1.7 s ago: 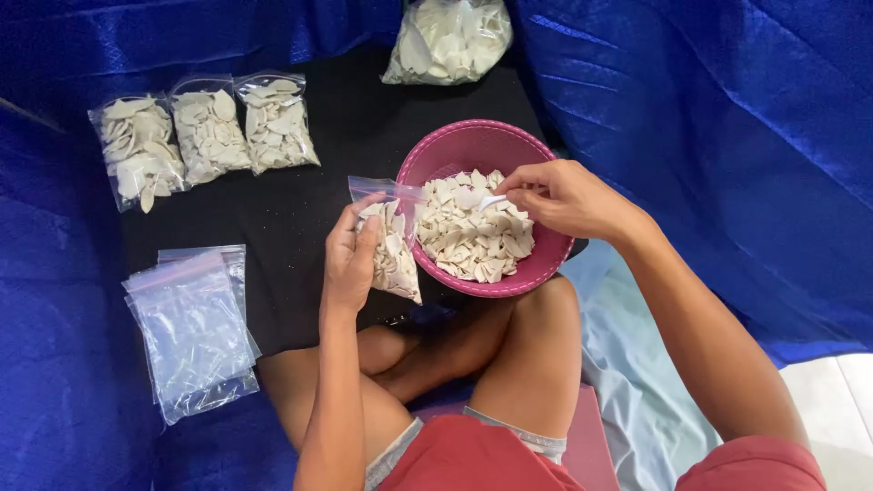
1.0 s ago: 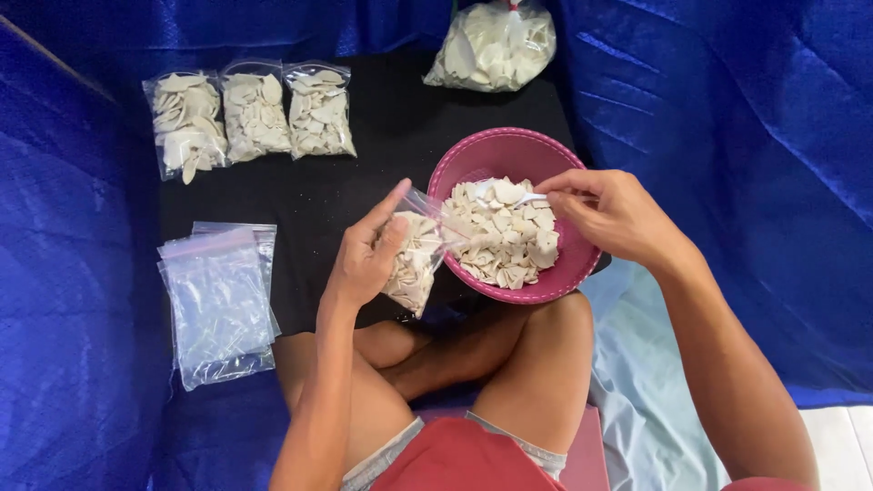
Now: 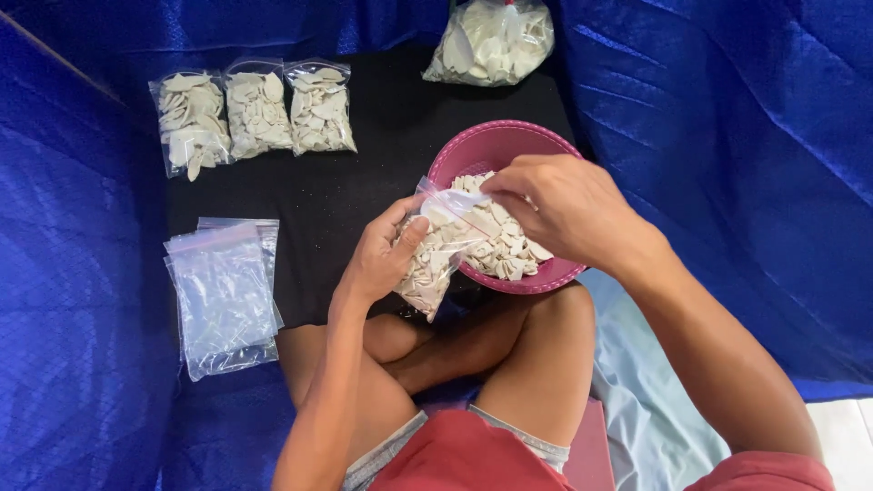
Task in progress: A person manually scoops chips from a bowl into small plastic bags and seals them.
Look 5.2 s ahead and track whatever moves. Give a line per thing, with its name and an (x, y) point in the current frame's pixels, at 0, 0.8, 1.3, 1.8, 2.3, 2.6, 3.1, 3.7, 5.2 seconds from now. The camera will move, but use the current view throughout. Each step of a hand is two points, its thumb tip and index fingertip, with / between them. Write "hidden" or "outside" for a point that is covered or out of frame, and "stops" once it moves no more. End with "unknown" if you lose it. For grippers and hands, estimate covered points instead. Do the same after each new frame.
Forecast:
small clear zip bag of chips: (436, 251) (393, 250) (391, 252) (397, 253) (402, 256) (404, 260) (404, 253) (330, 240) (329, 238)
white plastic spoon: (480, 198) (488, 210) (503, 197) (472, 182) (466, 196) (471, 205) (438, 197) (530, 202) (530, 202)
left hand: (424, 225)/(432, 205) (374, 226)/(388, 209) (380, 233)/(383, 199) (385, 234)/(389, 200) (388, 239)/(392, 202) (394, 242)/(395, 209) (394, 240)/(396, 212) (304, 228)/(312, 202) (303, 226)/(311, 202)
right hand: (498, 196)/(495, 195) (500, 225)/(493, 225) (518, 204)/(512, 196) (487, 188)/(479, 180) (478, 200)/(469, 193) (485, 207)/(476, 202) (457, 197)/(458, 201) (437, 177)/(430, 167) (307, 193)/(325, 205)

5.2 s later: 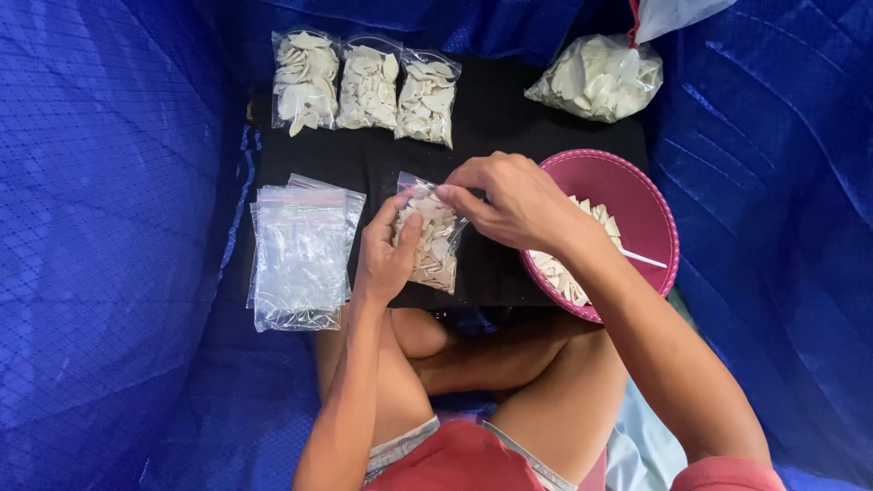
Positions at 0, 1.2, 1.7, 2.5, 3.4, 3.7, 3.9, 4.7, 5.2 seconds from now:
small clear zip bag of chips: (431, 235) (427, 226) (435, 234) (455, 248) (429, 233) (425, 231) (415, 234) (437, 230) (403, 211)
left hand: (415, 217)/(422, 197) (441, 230)/(424, 212) (453, 228)/(435, 218) (423, 226)/(430, 260) (383, 214)/(409, 235) (377, 217)/(409, 218) (371, 219)/(388, 181) (440, 234)/(424, 200) (378, 198)/(381, 180)
right hand: (446, 189)/(449, 204) (528, 305)/(540, 259) (542, 328)/(553, 291) (488, 280)/(512, 236) (483, 260)/(520, 219) (480, 263)/(492, 229) (471, 267)/(485, 227) (446, 274)/(436, 245) (464, 248)/(469, 209)

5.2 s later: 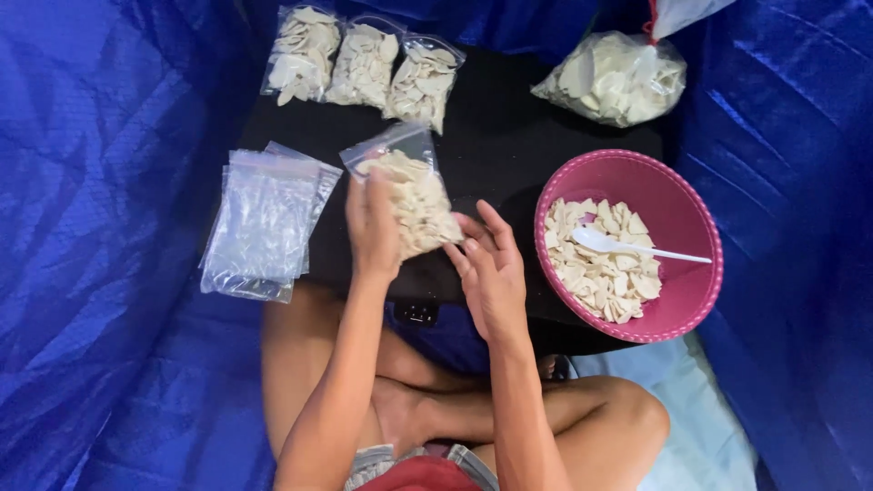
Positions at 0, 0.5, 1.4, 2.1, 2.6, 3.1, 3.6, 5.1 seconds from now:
small clear zip bag of chips: (406, 192) (417, 203) (432, 222) (402, 252) (403, 250) (397, 249) (398, 247) (505, 269)
white plastic spoon: (638, 250) (638, 250) (638, 250) (638, 250) (638, 250) (638, 250) (638, 250) (661, 254)
left hand: (379, 173)/(388, 157) (415, 181)/(418, 155) (416, 197)/(429, 183) (398, 227)/(410, 210) (398, 226)/(411, 207) (387, 225)/(401, 210) (389, 226)/(402, 211) (512, 249)/(520, 236)
right hand: (467, 240)/(481, 200) (463, 253)/(480, 200) (507, 255)/(497, 235) (483, 264)/(449, 272) (489, 262)/(498, 203) (480, 243)/(514, 191) (499, 254)/(493, 197) (684, 265)/(678, 263)

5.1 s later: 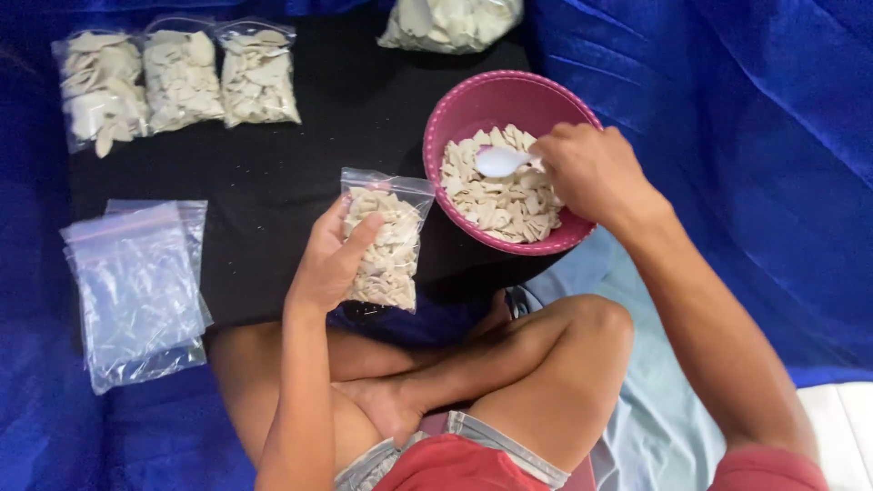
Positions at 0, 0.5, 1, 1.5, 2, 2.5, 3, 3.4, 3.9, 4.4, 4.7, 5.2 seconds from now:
small clear zip bag of chips: (385, 240) (392, 245) (392, 241) (335, 297) (313, 364) (382, 346) (399, 303) (405, 191) stops
white plastic spoon: (532, 158) (547, 194) (586, 165) (485, 187) (485, 187) (485, 187) (485, 187) (559, 180) (549, 118) (550, 182) (568, 159) (576, 139)
left hand: (381, 218)/(386, 201) (385, 228)/(392, 196) (386, 224)/(393, 192) (327, 298)/(331, 254) (319, 362)/(318, 345) (388, 352)/(387, 327) (401, 308)/(401, 275) (410, 168)/(414, 164) (411, 176)/(415, 173) (415, 171)/(420, 172) stops
right hand: (551, 161)/(546, 161) (569, 202)/(565, 207) (613, 176)/(597, 165) (424, 338)/(413, 328) (392, 363)/(387, 356) (408, 313)/(393, 278) (439, 289)/(420, 232) (575, 182)/(573, 166) (571, 129)/(566, 123) (575, 186)/(572, 188) (586, 157)/(594, 171) (590, 141)/(590, 151)

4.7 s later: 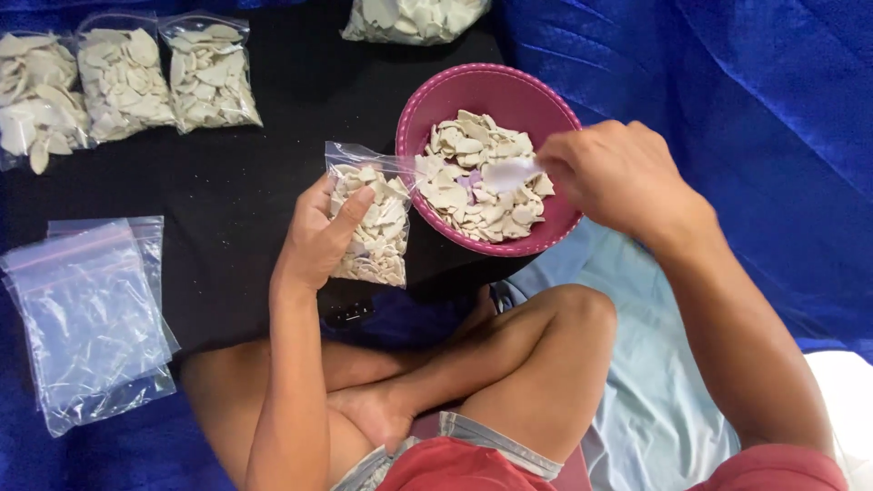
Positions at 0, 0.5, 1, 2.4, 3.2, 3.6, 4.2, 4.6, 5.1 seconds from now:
white plastic spoon: (536, 166) (543, 146) (566, 116) (463, 140) (443, 133) (498, 134) (510, 127) (520, 121) (563, 151)
left hand: (371, 192)/(376, 191) (370, 190)/(376, 189) (366, 201)/(375, 176) (377, 206)/(377, 197) (379, 205)/(380, 188) (378, 201)/(379, 204) (365, 200)/(371, 181) (359, 200)/(366, 182) (352, 200)/(362, 184)
right hand: (555, 165)/(564, 179) (558, 148)/(558, 158) (589, 132)/(587, 127) (484, 147)/(465, 141) (462, 140)/(450, 135) (514, 141)/(508, 141) (517, 200)/(512, 210) (542, 135)/(527, 115) (581, 146)/(589, 124)

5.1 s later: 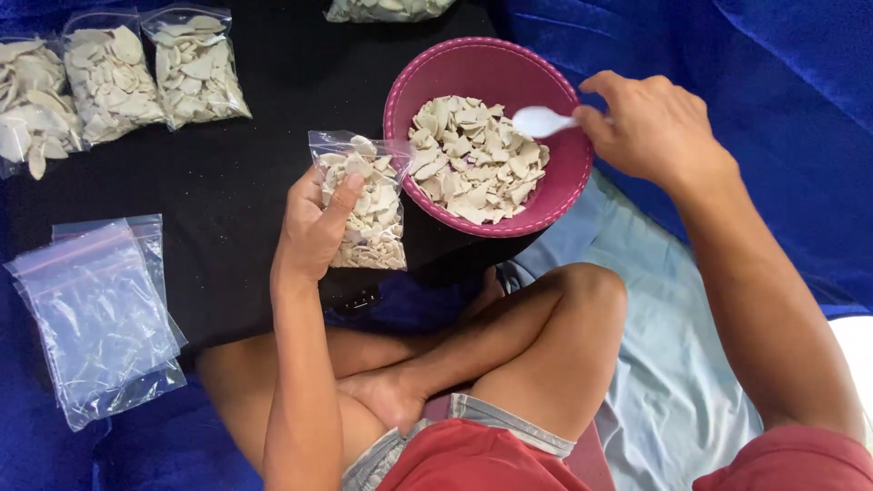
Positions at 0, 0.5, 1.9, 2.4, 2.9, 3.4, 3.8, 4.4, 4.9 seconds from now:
small clear zip bag of chips: (360, 202) (300, 193) (291, 216) (300, 214) (298, 215) (296, 215) stops
white plastic spoon: (570, 121) (536, 113) (410, 194) (435, 133) (434, 169) (423, 142) (421, 161) (472, 118) (416, 174)
pink plastic bowl: (488, 136) (466, 134) (419, 158) stops
left hand: (355, 181)/(364, 165) (273, 161)/(288, 162) (268, 188)/(284, 195) (276, 192)/(289, 176) (277, 188)/(293, 190) (273, 187)/(290, 191) stops
right hand: (589, 114)/(597, 90) (545, 98)/(544, 95) (426, 193)/(429, 193) (467, 142)/(461, 141) (452, 183)/(451, 198) (441, 169)/(436, 175) (437, 163)/(423, 167) (489, 112)/(486, 115) (433, 176)/(423, 179)

